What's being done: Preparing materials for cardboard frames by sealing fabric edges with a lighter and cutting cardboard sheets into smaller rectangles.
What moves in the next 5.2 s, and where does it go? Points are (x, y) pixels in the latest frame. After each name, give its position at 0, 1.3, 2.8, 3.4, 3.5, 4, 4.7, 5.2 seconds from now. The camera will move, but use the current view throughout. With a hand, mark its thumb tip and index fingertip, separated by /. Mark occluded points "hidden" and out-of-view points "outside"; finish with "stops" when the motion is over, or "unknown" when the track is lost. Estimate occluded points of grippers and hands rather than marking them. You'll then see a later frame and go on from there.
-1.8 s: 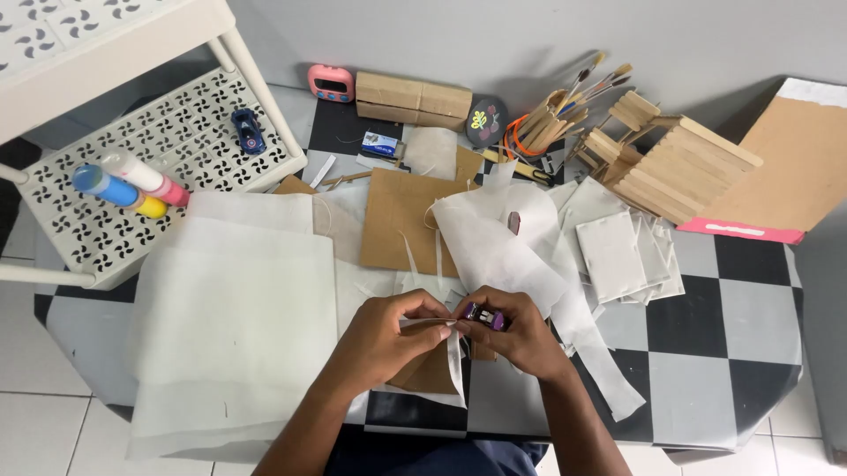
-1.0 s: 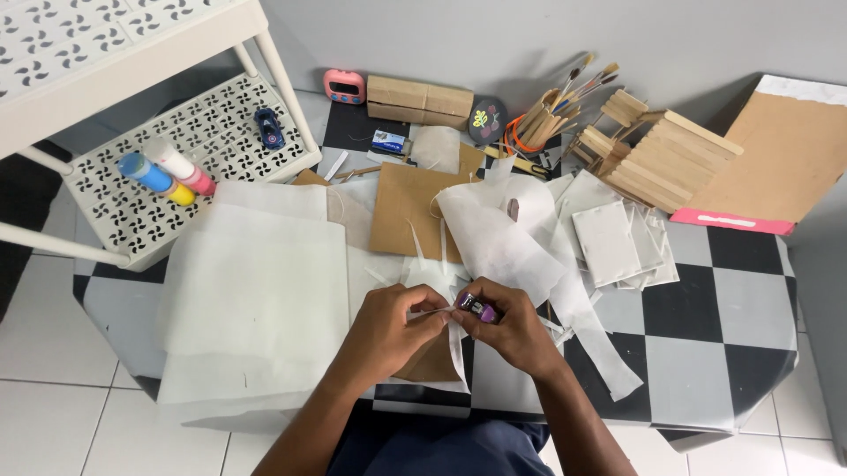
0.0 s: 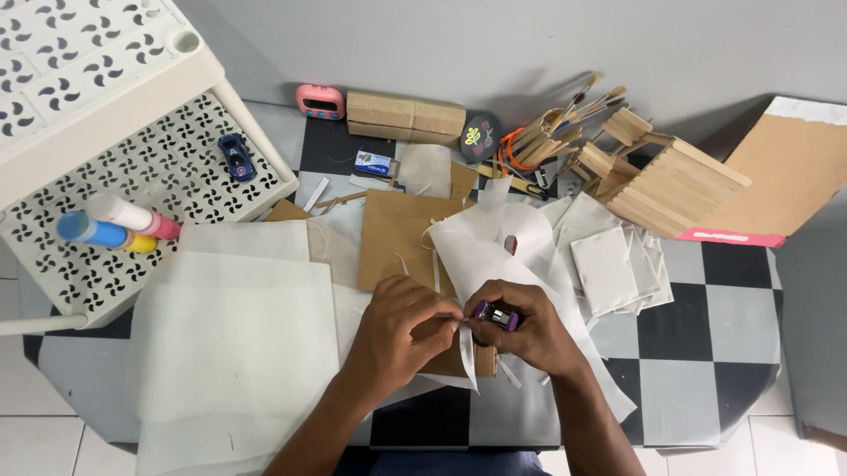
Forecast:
fabric-covered cardboard rectangle: (449, 352) (468, 311) (437, 281) (442, 301) (443, 304) (445, 297) (445, 305) (440, 293)
small purple stapler: (496, 316) (493, 401) (477, 356) (470, 343) (470, 343) (470, 349) (467, 349) (463, 337)
left hand: (459, 324)/(457, 322) (453, 342)/(455, 356) (447, 335)/(432, 347) (454, 335)/(444, 335) (455, 335)/(443, 333) (450, 338)/(449, 332) (447, 337)/(449, 330) (465, 361)/(455, 321)
right hand: (469, 325)/(471, 319) (477, 365)/(485, 358) (472, 370)/(467, 339) (457, 357)/(477, 339) (458, 356)/(474, 337) (460, 364)/(468, 337) (453, 364)/(460, 345) (454, 346)/(460, 327)

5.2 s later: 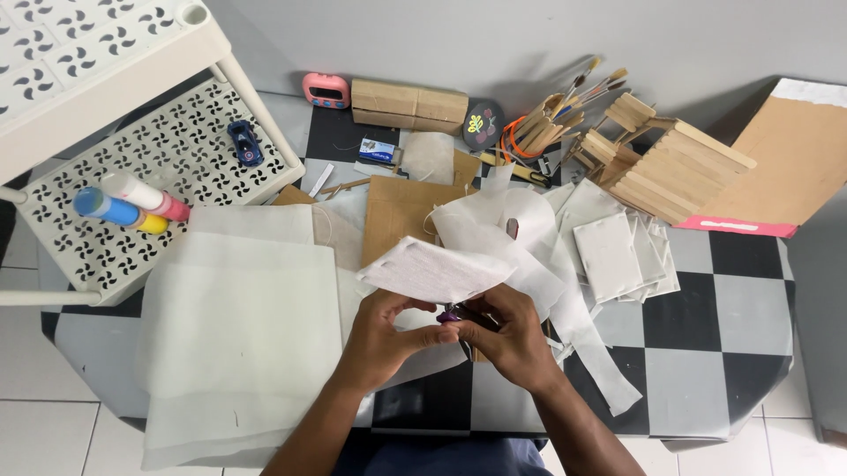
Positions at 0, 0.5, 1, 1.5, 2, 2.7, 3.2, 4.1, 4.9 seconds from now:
fabric-covered cardboard rectangle: (434, 272) (433, 248) (436, 268) (454, 297) (454, 368) (441, 349) (433, 355) (429, 289) (448, 308)
small purple stapler: (457, 316) (460, 301) (542, 314) (535, 350) (502, 331) (473, 320) (462, 326) (446, 357) (504, 364)
left hand: (456, 338)/(448, 301) (430, 287)/(433, 277) (425, 306)/(442, 304) (434, 342)/(421, 310) (451, 334)/(459, 327) (436, 323)/(434, 329) (426, 325)/(427, 330) (399, 329)/(422, 305) (462, 326)/(461, 327)
right hand: (447, 325)/(453, 307) (454, 311)/(453, 293) (497, 297)/(510, 281) (503, 328)/(504, 322) (471, 330)/(470, 319) (444, 317)/(448, 314) (436, 321)/(438, 321) (414, 325)/(429, 306) (475, 336)/(474, 331)

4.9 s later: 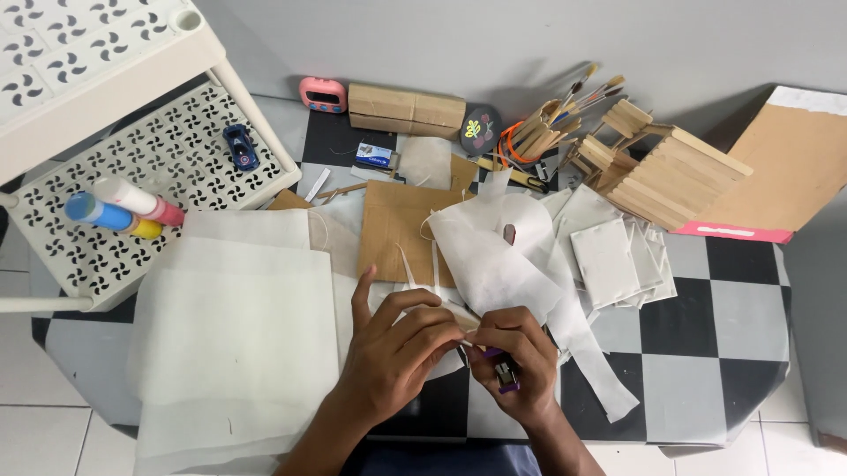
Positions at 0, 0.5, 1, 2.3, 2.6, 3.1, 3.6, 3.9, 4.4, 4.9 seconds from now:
fabric-covered cardboard rectangle: (447, 312) (420, 293) (425, 279) (398, 290) (395, 289) (396, 284) (399, 274) (411, 279) (428, 274) (422, 258)
small purple stapler: (503, 369) (475, 356) (525, 305) (469, 312) (469, 311) (466, 308) (459, 299) (469, 299) (481, 304) (472, 303)
left hand: (461, 330)/(460, 331) (438, 306)/(445, 317) (456, 316)/(434, 269) (447, 304)/(443, 286) (443, 305)/(440, 287) (443, 301)/(435, 281) (433, 285)/(423, 270) (459, 321)/(453, 269) (495, 320)/(493, 273) (457, 285)/(463, 262)
right hand: (474, 340)/(473, 335) (463, 324)/(464, 324) (492, 294)/(489, 304) (462, 327)/(460, 300) (459, 328)/(458, 303) (457, 320)/(458, 301) (455, 304)/(459, 295) (468, 305)/(467, 288) (483, 308)/(483, 288) (472, 313)/(465, 297)

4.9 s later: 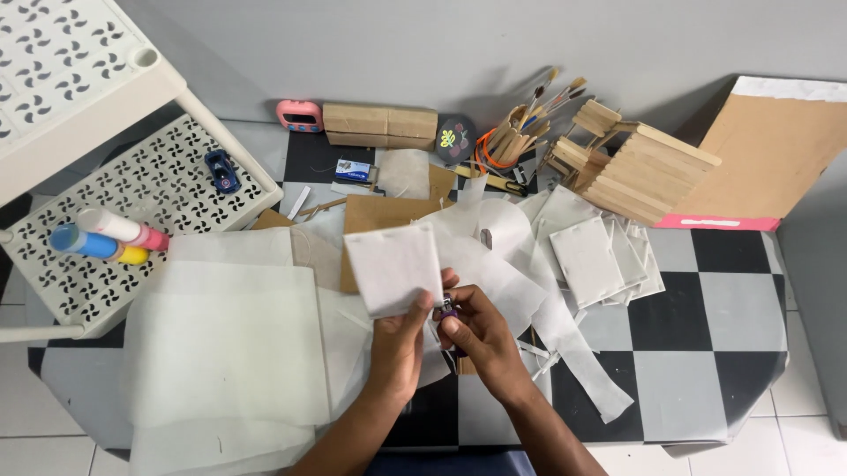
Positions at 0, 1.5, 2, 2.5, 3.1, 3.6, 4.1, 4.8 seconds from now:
fabric-covered cardboard rectangle: (394, 270) (431, 293) (430, 282) (418, 274) (428, 284) (428, 286) (425, 286) (447, 278)
small purple stapler: (447, 311) (490, 323) (483, 318) (467, 313) (459, 318) (457, 321) (453, 320) (466, 310)
left hand: (428, 294)/(437, 271) (441, 324)/(441, 303) (438, 315)/(429, 295) (428, 306)/(412, 275) (439, 312)/(420, 285) (440, 313)/(421, 286) (438, 310)/(420, 285) (485, 323)/(457, 278)
right hand: (446, 320)/(442, 306) (456, 316)/(472, 337) (453, 308)/(460, 331) (452, 325)/(438, 288) (459, 323)/(452, 307) (456, 328)/(450, 313) (453, 322)/(447, 311) (466, 309)/(455, 305)

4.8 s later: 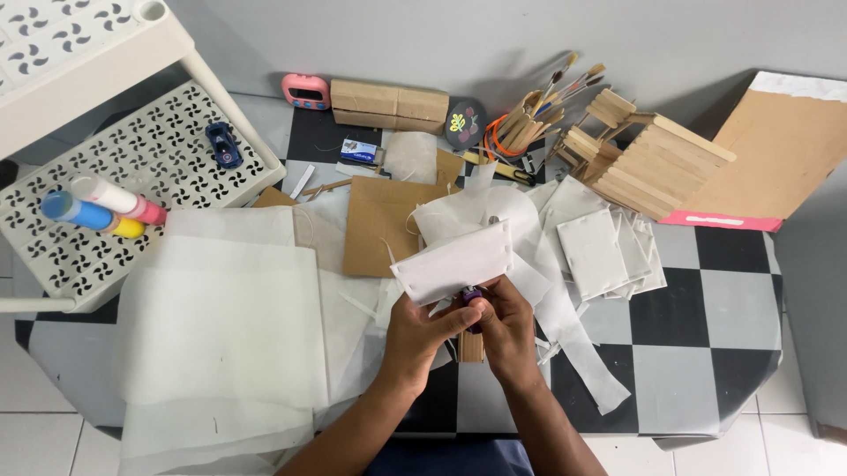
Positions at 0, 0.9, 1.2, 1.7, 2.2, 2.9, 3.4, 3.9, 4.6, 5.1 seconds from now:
fabric-covered cardboard rectangle: (454, 263) (398, 253) (422, 314) (423, 336) (432, 286) (408, 260) (411, 269) (416, 276) stops
small purple stapler: (471, 296) (490, 300) (495, 321) (488, 340) (502, 309) (464, 289) (443, 303) (438, 310) stops
left hand: (493, 309)/(463, 264) (388, 279)/(387, 254) (404, 322)/(410, 302) (419, 344)/(412, 332) (436, 318)/(425, 289) (420, 287)/(412, 265) (421, 295)/(413, 265) (430, 303)/(420, 280) stops
right hand: (472, 296)/(460, 292) (480, 309)/(478, 294) (464, 322)/(472, 314) (452, 335)/(467, 339) (468, 298)/(484, 307) (448, 299)/(447, 286) (435, 313)/(425, 287) (423, 316)/(429, 292) (429, 318)/(438, 299) (427, 320)/(438, 300)

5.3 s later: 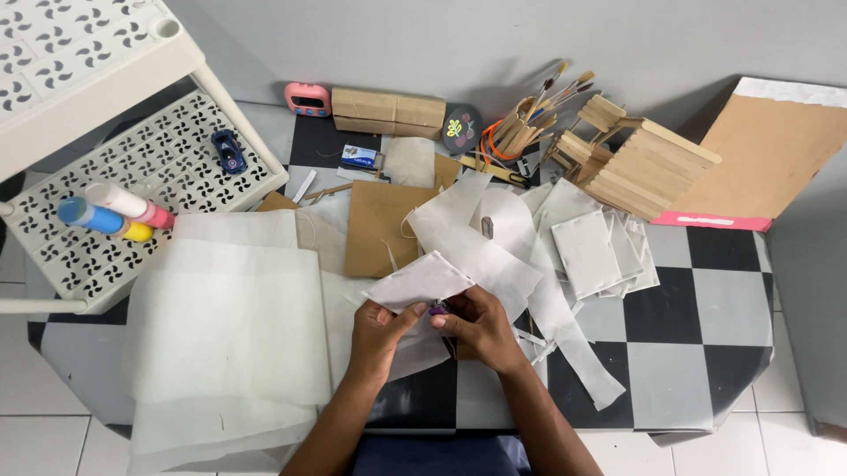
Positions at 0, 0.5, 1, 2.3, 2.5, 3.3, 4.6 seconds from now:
fabric-covered cardboard rectangle: (418, 283) (417, 288) (418, 297) (413, 295) (409, 283) (379, 273) (591, 240)
small purple stapler: (438, 309) (435, 313) (436, 316) (489, 315) (480, 313) (411, 331) (431, 309)
left hand: (425, 303)/(416, 278) (441, 324)/(429, 289) (438, 326)/(423, 287) (430, 319)/(414, 301) (416, 307)/(400, 285) (373, 295)/(374, 293) (408, 310)/(414, 299)
right hand: (425, 319)/(435, 300) (428, 318)/(434, 303) (427, 318)/(432, 303) (461, 297)/(458, 298) (452, 299)/(455, 303) (405, 323)/(416, 296) (487, 293)/(516, 258)

